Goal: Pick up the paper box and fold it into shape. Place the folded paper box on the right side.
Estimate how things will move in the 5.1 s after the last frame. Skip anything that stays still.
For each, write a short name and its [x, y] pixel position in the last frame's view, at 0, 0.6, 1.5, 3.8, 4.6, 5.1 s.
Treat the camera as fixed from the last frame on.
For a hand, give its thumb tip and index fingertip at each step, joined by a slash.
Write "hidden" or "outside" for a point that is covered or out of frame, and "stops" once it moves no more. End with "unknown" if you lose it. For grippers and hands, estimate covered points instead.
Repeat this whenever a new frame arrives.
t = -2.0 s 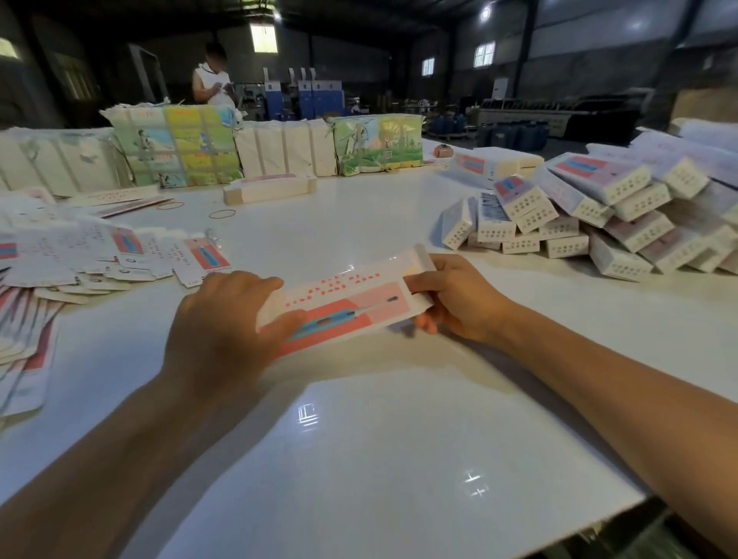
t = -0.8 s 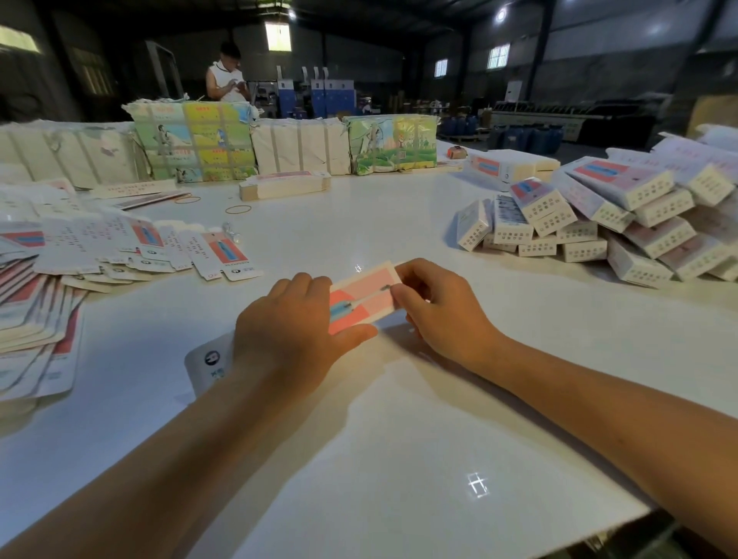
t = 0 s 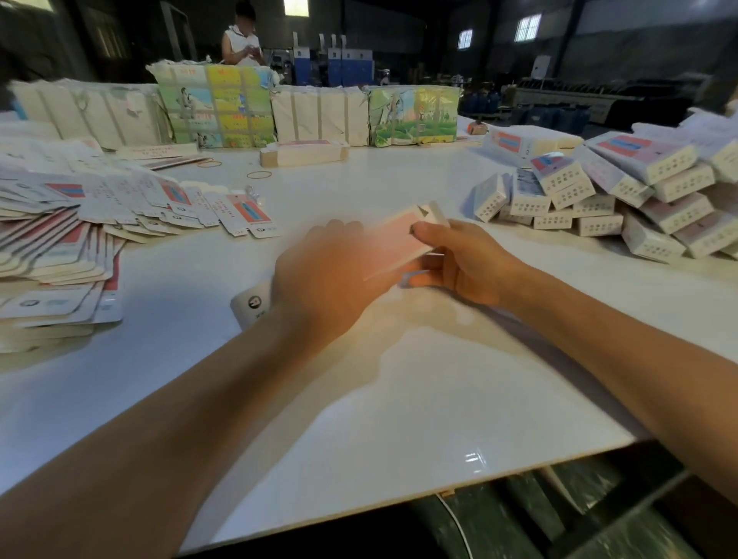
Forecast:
white and pink paper toothbrush box: [346, 263] [337, 265] [331, 265] hidden hidden [579, 165]
right hand: [409, 230]/[402, 228] [425, 226]/[402, 232] [416, 235]/[395, 235] unknown

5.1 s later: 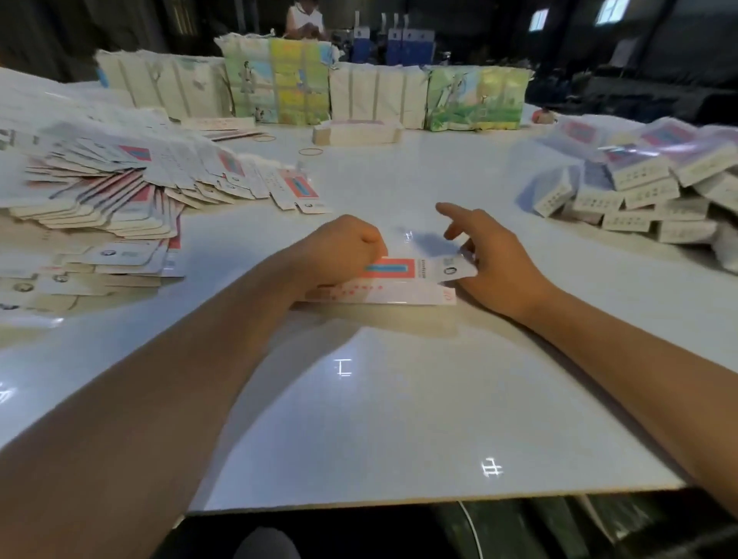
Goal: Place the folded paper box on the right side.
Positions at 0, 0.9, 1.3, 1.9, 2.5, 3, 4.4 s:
white paper toothbrush box with barcode: [375, 280] [374, 246] [362, 248] [358, 248] [363, 246] [370, 249] [360, 250]
left hand: [377, 240]/[390, 256] [405, 281]/[388, 193] [406, 259]/[384, 213] [425, 266]/[385, 209] [431, 255]/[403, 205] [442, 266]/[410, 209] [431, 257]/[409, 197]
right hand: [433, 266]/[437, 205] [451, 255]/[436, 252] [476, 219]/[477, 202] [452, 239]/[442, 248] [457, 240]/[442, 237] [444, 234]/[440, 233] [473, 227]/[447, 243]

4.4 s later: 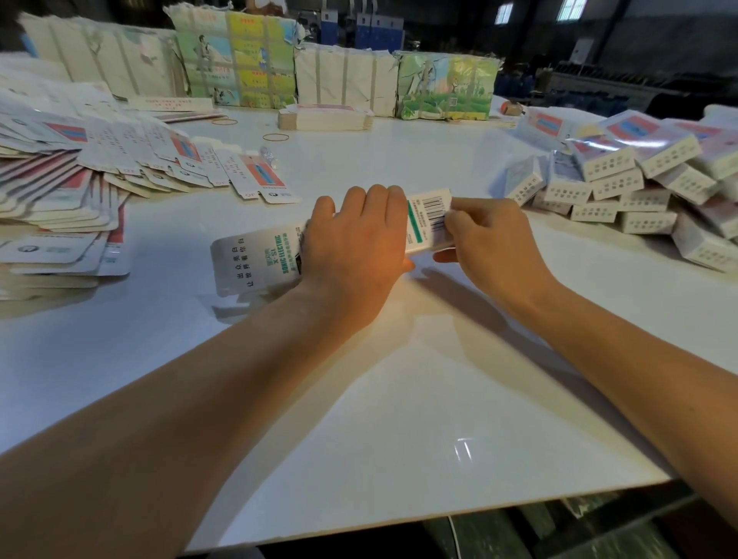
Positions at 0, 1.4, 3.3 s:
white paper toothbrush box with barcode: [337, 239] [321, 236] hidden
left hand: [413, 246]/[389, 181] [428, 260]/[383, 205] unknown
right hand: [457, 214]/[430, 232] [406, 263]/[408, 198] unknown

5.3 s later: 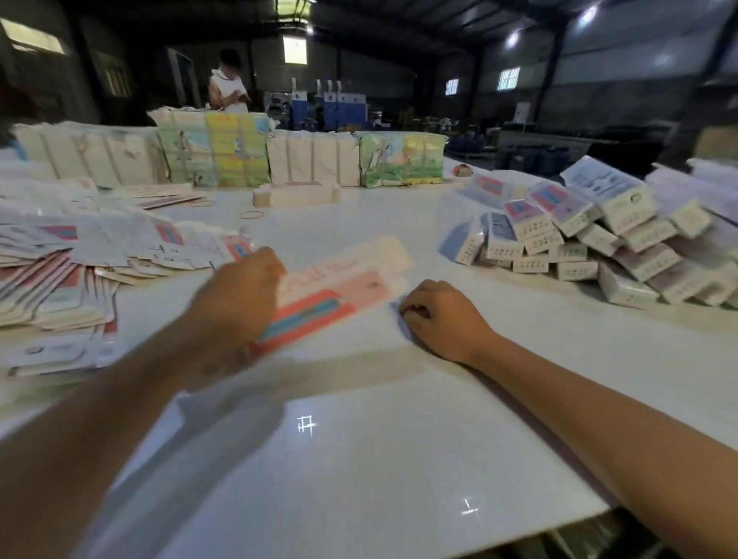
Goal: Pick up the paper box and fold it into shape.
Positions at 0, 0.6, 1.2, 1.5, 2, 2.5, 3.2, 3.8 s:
white and pink paper toothbrush box: [306, 309] [328, 324] [320, 310] [305, 298] [312, 315] [318, 327] [324, 318] [321, 318]
left hand: [275, 264]/[280, 276] [314, 292]/[306, 303] [368, 328]/[332, 280] [361, 306]/[317, 273] [376, 324]/[338, 277] [387, 334]/[349, 289] [388, 325]/[345, 282] [382, 321]/[343, 282]
right hand: [412, 310]/[406, 312] [410, 292]/[406, 301] [415, 290]/[410, 290] [407, 277]/[394, 279] [396, 287]/[398, 248] [405, 288]/[402, 295] [395, 288]/[390, 277] [406, 273]/[387, 287]

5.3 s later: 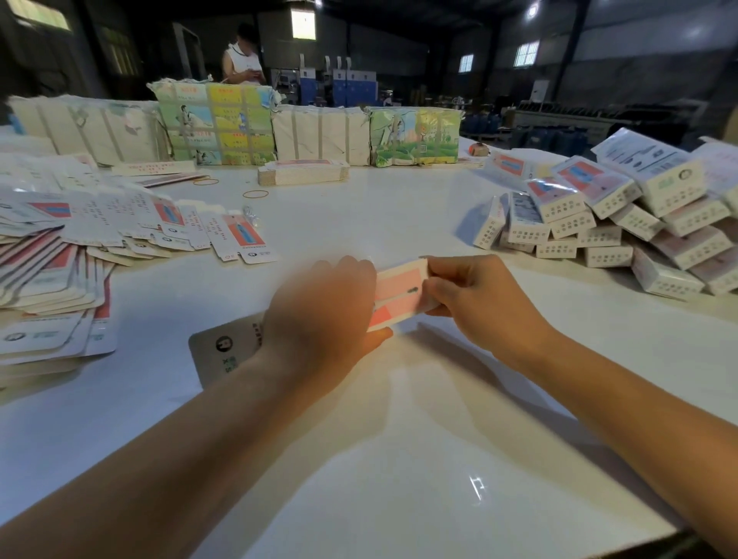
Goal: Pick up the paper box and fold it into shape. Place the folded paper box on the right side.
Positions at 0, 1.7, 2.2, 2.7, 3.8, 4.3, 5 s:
white and pink paper toothbrush box: [317, 316] [313, 319] [494, 120] [703, 157] hidden hidden hidden
white and pink paper toothbrush box: hidden hidden hidden hidden hidden [21, 222] outside
left hand: [378, 328]/[346, 284] [381, 345]/[356, 292] [426, 324]/[412, 308] [404, 345]/[395, 351] [208, 209]/[212, 213] [90, 223]/[42, 206] [60, 274]/[51, 266]
right hand: [435, 289]/[406, 290] [392, 339]/[376, 263] [503, 187]/[519, 137] [720, 159]/[716, 167] [383, 304]/[358, 305] [363, 269]/[371, 301] [381, 305]/[379, 317]

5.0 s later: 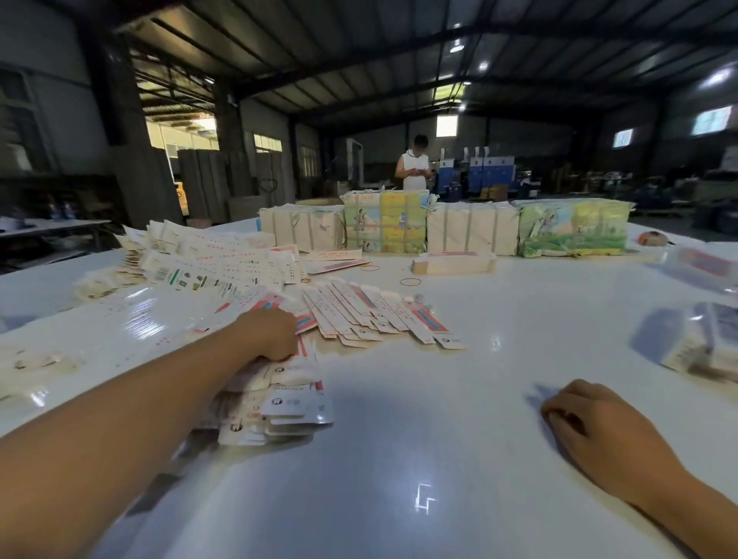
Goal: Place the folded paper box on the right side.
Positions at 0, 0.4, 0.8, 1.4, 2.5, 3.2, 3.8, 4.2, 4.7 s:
white and pink paper toothbrush box: [248, 323] [240, 346] [535, 358] [501, 394] [464, 384] [475, 398] [481, 399] [485, 405] [494, 399]
left hand: [288, 341]/[282, 333] [286, 356]/[277, 355] [483, 366]/[488, 364] [483, 413]/[487, 375] [522, 387]/[482, 357] [540, 434]/[493, 388] [552, 418]/[503, 374] [558, 433]/[505, 386] [546, 439]/[501, 374]
right hand: [553, 418]/[550, 431] [544, 399]/[550, 421] [622, 357]/[580, 376] [605, 385]/[593, 380] [574, 382]/[560, 387] [581, 384]/[581, 338] [578, 378]/[602, 329] [586, 377]/[577, 395] [608, 352]/[573, 359]

